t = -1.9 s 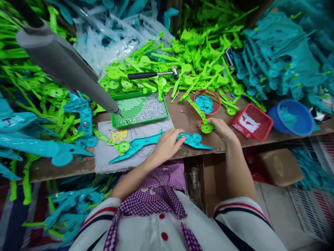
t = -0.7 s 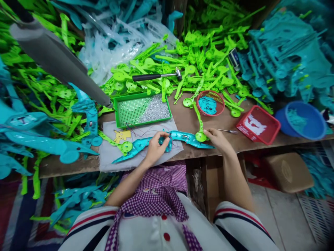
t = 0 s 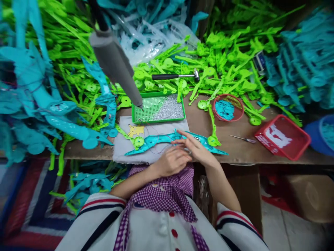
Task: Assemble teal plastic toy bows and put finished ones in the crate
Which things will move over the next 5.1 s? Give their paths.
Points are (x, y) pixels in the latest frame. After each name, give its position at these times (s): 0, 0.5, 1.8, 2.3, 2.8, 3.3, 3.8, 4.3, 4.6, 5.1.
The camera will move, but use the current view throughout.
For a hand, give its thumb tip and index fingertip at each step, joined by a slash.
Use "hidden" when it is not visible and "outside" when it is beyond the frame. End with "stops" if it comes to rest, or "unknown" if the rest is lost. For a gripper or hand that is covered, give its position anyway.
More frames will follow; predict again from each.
teal plastic bow body: (175, 139) (170, 140) (164, 141) (164, 141) (164, 141) (164, 141) (158, 148) (133, 161) (104, 165) (104, 165)
green plastic bow limb: (127, 137) (127, 137) (127, 137) (127, 137) (124, 137) (129, 138) (134, 141) (125, 142) (135, 144) (131, 142)
thin red wire: (170, 139) (165, 124) (141, 132) (139, 131) (149, 138) (150, 139) (143, 141) (133, 150) (138, 151) (132, 146)
left hand: (185, 160)/(190, 161) (153, 148)/(155, 142) (114, 123)/(121, 127) (121, 137)/(122, 134) (135, 149)/(136, 141) (129, 150)/(132, 150) (138, 154)/(141, 153) (129, 154)/(132, 153) (129, 156)/(129, 155) (125, 151)/(127, 151)
right hand: (187, 142)/(178, 133) (177, 109)/(180, 101) (145, 137)/(146, 141) (142, 134)/(146, 137) (149, 131)/(152, 128) (157, 132)/(157, 128) (142, 139)/(142, 137) (104, 149)/(100, 141) (130, 152)/(134, 152) (123, 150)/(127, 151)

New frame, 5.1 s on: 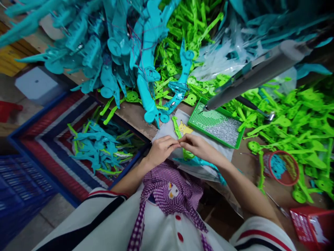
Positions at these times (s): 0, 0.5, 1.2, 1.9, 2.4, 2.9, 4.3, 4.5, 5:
green plastic bow limb: (180, 137) (181, 137) (178, 140) (179, 140) (178, 139) (178, 139) (178, 144) stops
thin red wire: (180, 142) (182, 133) (181, 134) (181, 135) (180, 133) (177, 133) (178, 141) stops
left hand: (180, 145)/(180, 144) (184, 148)/(185, 144) (181, 147)/(183, 144) (181, 147)/(183, 145) (179, 147)/(183, 145) (177, 130)/(177, 131) stops
right hand: (179, 142)/(178, 144) (180, 127)/(179, 129) (178, 129)/(177, 131) (178, 128)/(177, 128) (181, 128)/(181, 130) (176, 137)/(174, 138) (179, 146)/(185, 148) stops

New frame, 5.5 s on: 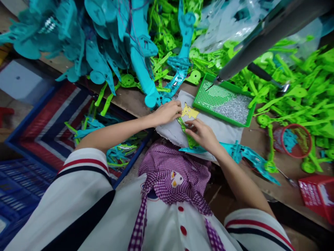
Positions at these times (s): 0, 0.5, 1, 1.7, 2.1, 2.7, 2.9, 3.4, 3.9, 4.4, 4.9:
thin red wire: (184, 122) (183, 124) (183, 124) (185, 126) (185, 127) (190, 134) (191, 135) (197, 138) (196, 137) (201, 142) (203, 143)
left hand: (180, 115)/(180, 116) (180, 115)/(180, 116) (179, 115)/(180, 116) (181, 124)/(183, 126) (180, 125)/(184, 127) (186, 131)/(186, 129) (191, 132)/(186, 128) (191, 133)/(193, 132) (188, 134)/(193, 138) (189, 133)/(195, 138) (188, 133)/(196, 138)
right hand: (186, 130)/(184, 126) (186, 128)/(185, 128) (184, 129)/(185, 128) (187, 131)/(184, 131) (187, 131)/(184, 131) (195, 141)/(192, 141) (196, 144)/(191, 140) (200, 139)/(198, 140) (201, 139)/(197, 139) (205, 145)/(201, 143) (206, 144)/(204, 143)

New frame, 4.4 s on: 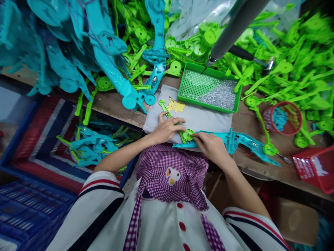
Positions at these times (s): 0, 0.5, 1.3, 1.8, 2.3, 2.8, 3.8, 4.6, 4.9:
thin red wire: (190, 135) (192, 136) (199, 136) (201, 135) (201, 135) (201, 134) stops
left hand: (178, 128)/(184, 132) (176, 128)/(185, 132) (180, 130)/(193, 135) (182, 131)/(193, 136) (180, 132)/(192, 136) (179, 129)/(191, 135) (181, 130)/(191, 136) (181, 131)/(198, 137) (183, 132)/(198, 137)
right hand: (195, 138)/(192, 136) (195, 137)/(194, 136) (204, 137)/(203, 138) (206, 135)/(205, 135) (204, 134)/(204, 136) (206, 134)/(206, 137) (205, 136)/(202, 136) (204, 134)/(203, 135) (207, 132)/(206, 134)

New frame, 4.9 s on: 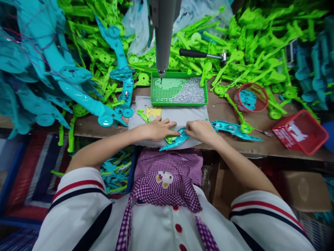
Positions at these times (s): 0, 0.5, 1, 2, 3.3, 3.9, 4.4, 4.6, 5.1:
thin red wire: (184, 130) (189, 130) (190, 129) (153, 121) (155, 127) (168, 132) (166, 132) stops
left hand: (165, 135)/(180, 136) (163, 134)/(180, 135) (164, 135)/(180, 135) (142, 97)/(143, 94) (148, 130)/(146, 126) (165, 134)/(166, 133) (164, 134)/(166, 134) (163, 137)/(167, 135) (161, 138)/(166, 134)
right hand: (187, 129)/(188, 131) (195, 128)/(194, 129) (197, 126)/(197, 130) (168, 136)/(167, 130) (166, 138)/(165, 136) (185, 125)/(181, 121) (169, 131)/(167, 131) stops

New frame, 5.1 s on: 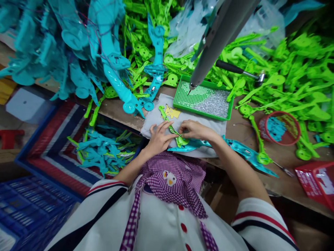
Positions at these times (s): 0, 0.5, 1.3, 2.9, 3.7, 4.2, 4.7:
green plastic bow limb: (172, 128) (173, 124) (173, 122) (174, 121) (174, 122) (173, 120) (175, 122)
thin red wire: (178, 133) (179, 129) (172, 121) hidden hidden hidden hidden
translucent plastic limb cover: hidden hidden hidden (271, 97) (161, 130) (165, 130) (170, 121)
left hand: (172, 138)/(178, 136) (167, 134)/(178, 132) (164, 134)/(177, 132) (166, 132)/(176, 129) (167, 135)/(165, 129) (170, 131)/(166, 125) (173, 122)/(168, 114)
right hand: (182, 136)/(180, 135) (182, 131)/(181, 131) (171, 122)/(172, 124) (270, 116)/(288, 103) (181, 128)/(181, 124) (177, 127)/(177, 125) (175, 126)/(177, 125)

